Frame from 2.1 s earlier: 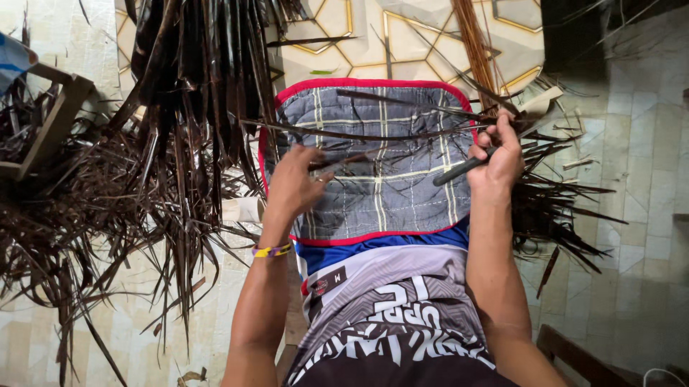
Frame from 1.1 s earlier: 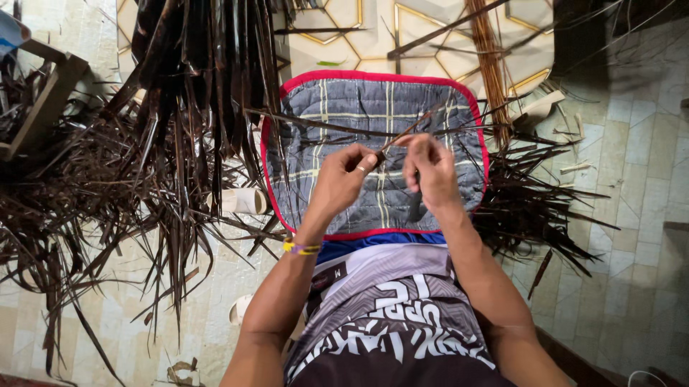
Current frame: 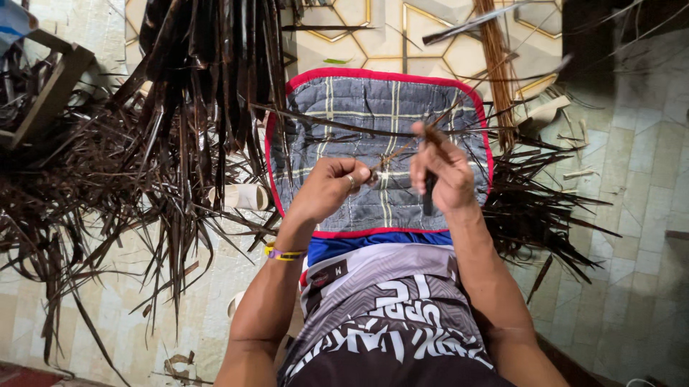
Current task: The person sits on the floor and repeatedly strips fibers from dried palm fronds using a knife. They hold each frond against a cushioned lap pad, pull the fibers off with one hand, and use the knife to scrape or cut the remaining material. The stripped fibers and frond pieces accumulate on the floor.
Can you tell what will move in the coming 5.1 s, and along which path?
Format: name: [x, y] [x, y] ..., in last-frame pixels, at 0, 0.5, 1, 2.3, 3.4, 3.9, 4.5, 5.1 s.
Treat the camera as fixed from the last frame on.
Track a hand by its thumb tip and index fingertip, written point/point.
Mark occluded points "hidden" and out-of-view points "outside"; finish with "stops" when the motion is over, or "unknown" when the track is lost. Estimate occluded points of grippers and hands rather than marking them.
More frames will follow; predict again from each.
black-handled knife: [430, 172] [430, 173] [424, 181] [491, 153] [403, 184] [431, 189] [460, 171] [414, 186]
thin palm leaf midrib: [441, 120] [442, 132] [432, 140] [411, 151] [433, 134] [421, 128] [444, 139] [444, 132]
left hand: [371, 170]/[372, 181] [359, 172]/[360, 183] [343, 174]/[347, 178] [237, 192]/[242, 192] [388, 175]/[383, 192] [364, 175]/[379, 174] [353, 183]/[363, 182] [380, 167]/[383, 173]
right hand: [428, 152]/[419, 123] [434, 148]/[423, 122] [418, 154]/[404, 125] [517, 122]/[506, 101] [395, 172]/[383, 155] [413, 170]/[393, 144] [461, 140]/[447, 119] [403, 163]/[394, 153]

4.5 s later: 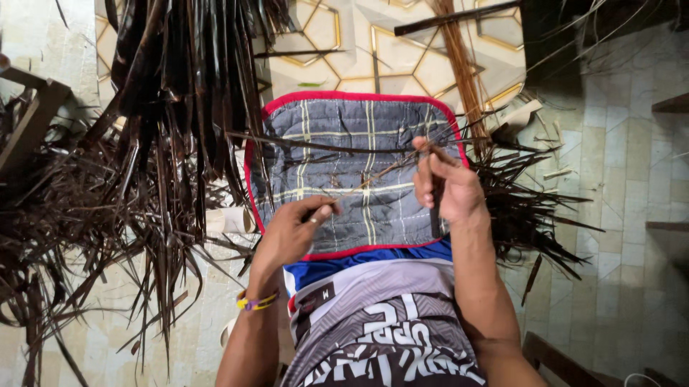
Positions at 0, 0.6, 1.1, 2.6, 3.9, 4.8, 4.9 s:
black-handled knife: [434, 188] [391, 206] [399, 198] [423, 196] [408, 198] [446, 184] [448, 182]
thin palm leaf midrib: [415, 159] [414, 152] [414, 150] [404, 167] [406, 155] [381, 162] [378, 164]
left hand: [330, 208]/[340, 206] [356, 190]/[360, 195] [331, 206]/[334, 208] [318, 209]/[322, 208] [335, 190]/[340, 183] [245, 189]/[254, 187] [246, 192]/[250, 189]
right hand: [432, 158]/[417, 139] [378, 184]/[369, 175] [390, 169]/[381, 159] [423, 161]/[404, 147] [404, 166]/[390, 149] [462, 144]/[447, 129] [466, 142]/[453, 128]

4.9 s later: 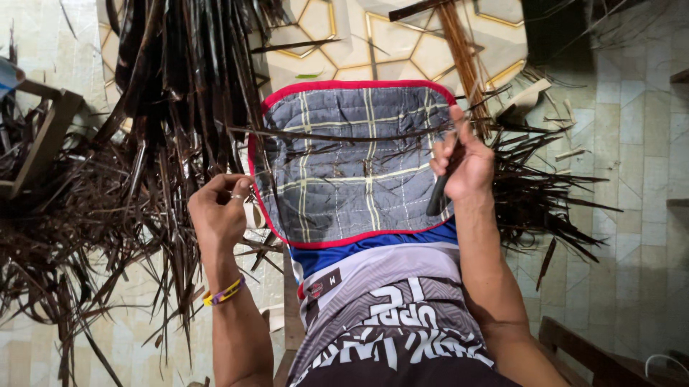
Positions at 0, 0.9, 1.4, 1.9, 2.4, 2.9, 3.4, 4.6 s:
black-handled knife: [449, 163] [410, 185] [450, 175] [408, 187] [467, 168] [415, 171] [469, 157] [446, 156]
thin palm leaf midrib: [377, 148] [390, 153] [380, 157] [388, 156] [375, 152] [392, 142] [379, 139] [391, 153]
left hand: [247, 182]/[251, 178] [309, 192]/[313, 189] [259, 196]/[259, 191] [294, 197]/[299, 195] [246, 192]/[248, 191] [360, 173]/[363, 169] [300, 147]/[303, 145] [344, 179]/[348, 184]
right hand: [466, 121]/[453, 107] [404, 155]/[390, 138] [465, 129]/[451, 111] [403, 164]/[387, 143] [491, 125]/[480, 106] [394, 151]/[389, 143] [480, 120]/[454, 109] [428, 128]/[427, 147]

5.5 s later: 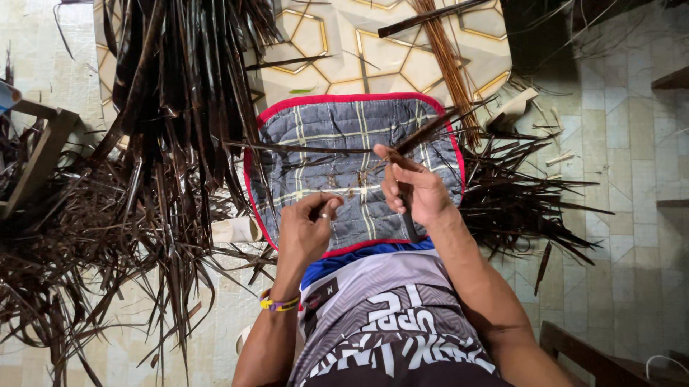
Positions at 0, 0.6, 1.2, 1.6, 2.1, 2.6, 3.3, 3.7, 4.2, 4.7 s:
black-handled knife: [403, 196] [398, 193] [374, 193] [403, 189] [399, 203] [381, 210] [382, 216] [399, 198] [403, 198] [417, 186]
thin palm leaf midrib: [382, 164] [380, 161] [363, 167] [363, 172] [319, 162] [358, 171] [345, 178] [359, 178] [357, 172] [371, 168]
left hand: [337, 201]/[344, 203] [354, 191]/[361, 191] [335, 188]/[346, 189] [326, 208]/[334, 207] [288, 212]/[299, 210] [332, 203]/[342, 202] [317, 207]/[328, 198] [322, 214]/[331, 209] [303, 220]/[312, 215] [303, 222]/[313, 217]
right hand: [394, 168]/[378, 148] [387, 170]/[378, 160] [359, 186]/[356, 181] [393, 160]/[393, 151] [378, 161]/[373, 165] [364, 190]/[347, 175] [359, 199]/[333, 182] [393, 172]/[369, 158] [390, 161]/[366, 153] [408, 153]/[396, 137]

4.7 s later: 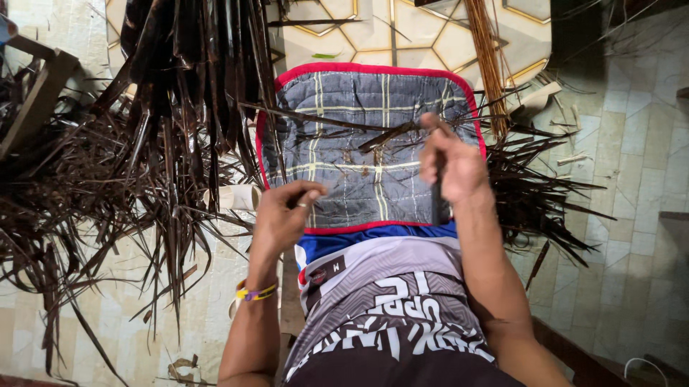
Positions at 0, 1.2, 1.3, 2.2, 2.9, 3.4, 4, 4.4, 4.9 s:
black-handled knife: [438, 170] [445, 154] [434, 167] [508, 149] [457, 135] [409, 146] [413, 149] [431, 146] [511, 159]
thin palm leaf midrib: [393, 145] [389, 144] [391, 148] [491, 92] hidden hidden hidden hidden hidden
long dark palm leaf: [355, 126] [355, 126] [355, 126] [355, 126] [355, 126] [348, 124] [309, 63] [333, 81] [412, 113]
left hand: [316, 195]/[327, 190] [297, 192]/[303, 186] [306, 184]/[312, 183] [347, 160]/[333, 144] [298, 131]/[281, 118] [267, 138]/[258, 126] [381, 162]/[357, 140] [428, 205]/[423, 165] [332, 100]/[314, 55]
right hand: [434, 134]/[423, 116] [454, 123]/[430, 113] [415, 151]/[400, 141] [501, 115]/[503, 117] [432, 132]/[448, 109] [400, 155]/[407, 143] [401, 150]/[395, 147] [401, 196]/[396, 155] [510, 145]/[498, 141]

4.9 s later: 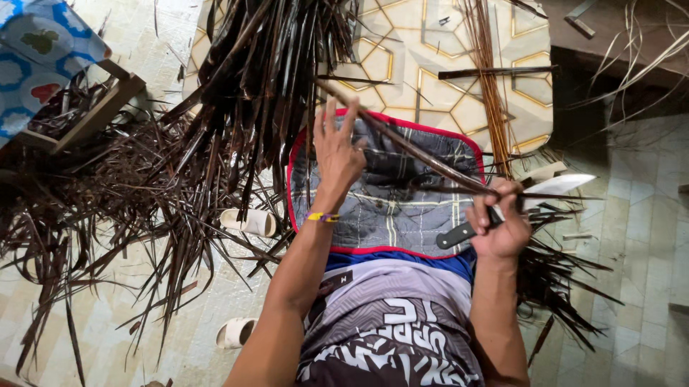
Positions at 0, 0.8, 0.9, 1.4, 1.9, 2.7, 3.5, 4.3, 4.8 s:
black-handled knife: [515, 206] [456, 190] [456, 193] [439, 190] [452, 195] [417, 184] [398, 211] [383, 200] [396, 191]
long dark palm leaf: [431, 161] [344, 82] [352, 106] [415, 108] [453, 108] [417, 109] [450, 120] [438, 123] [445, 132]
left hand: [363, 140]/[356, 102] [344, 110]/[360, 88] [351, 107]/[362, 84] [371, 176]/[365, 174] [332, 151]/[335, 146] [386, 181]/[391, 171] [383, 205]/[391, 208] [377, 205]/[382, 215] [351, 201]/[366, 198]
right hand: [514, 195]/[504, 190] [424, 186]/[431, 159] [423, 185]/[425, 180] [409, 178]/[414, 172] [427, 179]/[429, 181] [415, 182]/[414, 192] [395, 212]/[395, 200] [377, 204]/[382, 189] [388, 195]/[392, 183]

